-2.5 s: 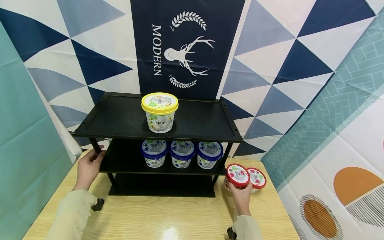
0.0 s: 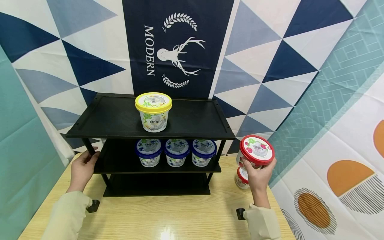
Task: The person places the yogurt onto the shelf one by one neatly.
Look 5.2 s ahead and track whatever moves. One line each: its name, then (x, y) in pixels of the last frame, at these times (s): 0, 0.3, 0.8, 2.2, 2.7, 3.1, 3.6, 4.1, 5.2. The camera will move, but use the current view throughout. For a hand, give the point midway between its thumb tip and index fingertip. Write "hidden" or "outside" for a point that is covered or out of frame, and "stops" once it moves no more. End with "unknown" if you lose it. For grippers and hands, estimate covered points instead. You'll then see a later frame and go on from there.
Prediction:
red-lidded yogurt cup: (254, 155) (256, 152) (258, 147) (256, 135) (256, 132) (250, 128) (241, 125) (234, 124) (223, 121)
right hand: (263, 154) (265, 151) (266, 146) (265, 133) (264, 130) (259, 126) (250, 122) (241, 122) (230, 119)

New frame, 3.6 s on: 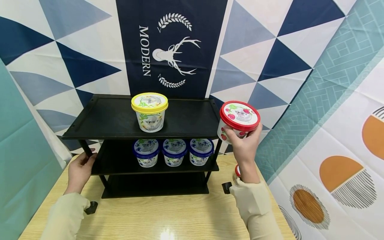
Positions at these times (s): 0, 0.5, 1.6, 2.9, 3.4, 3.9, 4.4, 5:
red-lidded yogurt cup: (237, 123) (230, 122) (219, 119) (207, 116) (203, 115) (198, 113) (192, 112) (188, 112)
right hand: (246, 120) (237, 120) (226, 117) (214, 112) (210, 112) (205, 109) (200, 108) (196, 109)

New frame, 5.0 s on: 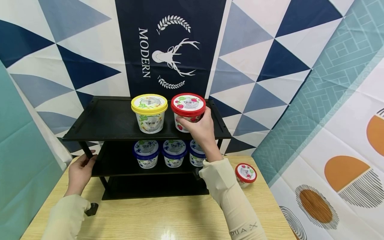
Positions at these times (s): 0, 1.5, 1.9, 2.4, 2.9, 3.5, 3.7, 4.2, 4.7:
right hand: (195, 110) (193, 112) (193, 112) (194, 112) (203, 113) (218, 115) (222, 115) (235, 118) (248, 126)

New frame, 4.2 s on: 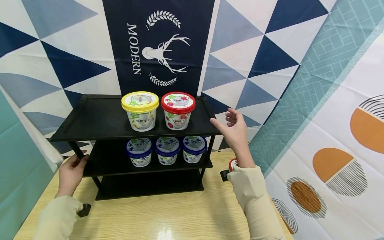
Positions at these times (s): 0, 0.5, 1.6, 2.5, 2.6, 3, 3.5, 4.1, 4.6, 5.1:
right hand: (227, 114) (240, 122) (253, 148) (256, 166) (256, 167) (257, 171) unknown

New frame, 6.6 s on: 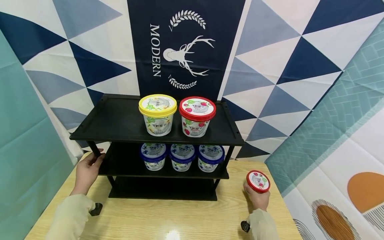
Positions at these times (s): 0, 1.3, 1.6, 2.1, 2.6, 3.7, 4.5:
red-lidded yogurt cup: (257, 183) (257, 185) (259, 185) (261, 184) (262, 180) (260, 171) (263, 168)
right hand: (262, 186) (264, 187) (266, 186) (269, 184) (269, 182) (268, 173) (272, 169)

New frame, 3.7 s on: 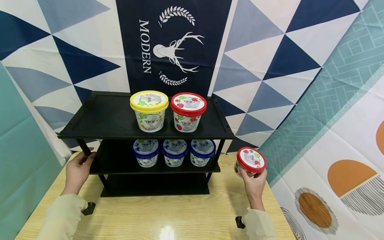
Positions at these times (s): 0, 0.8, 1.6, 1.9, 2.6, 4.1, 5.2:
red-lidded yogurt cup: (250, 163) (252, 159) (254, 155) (257, 152) (262, 146) (260, 131) (253, 123)
right hand: (257, 165) (260, 161) (261, 155) (264, 152) (270, 147) (267, 132) (260, 123)

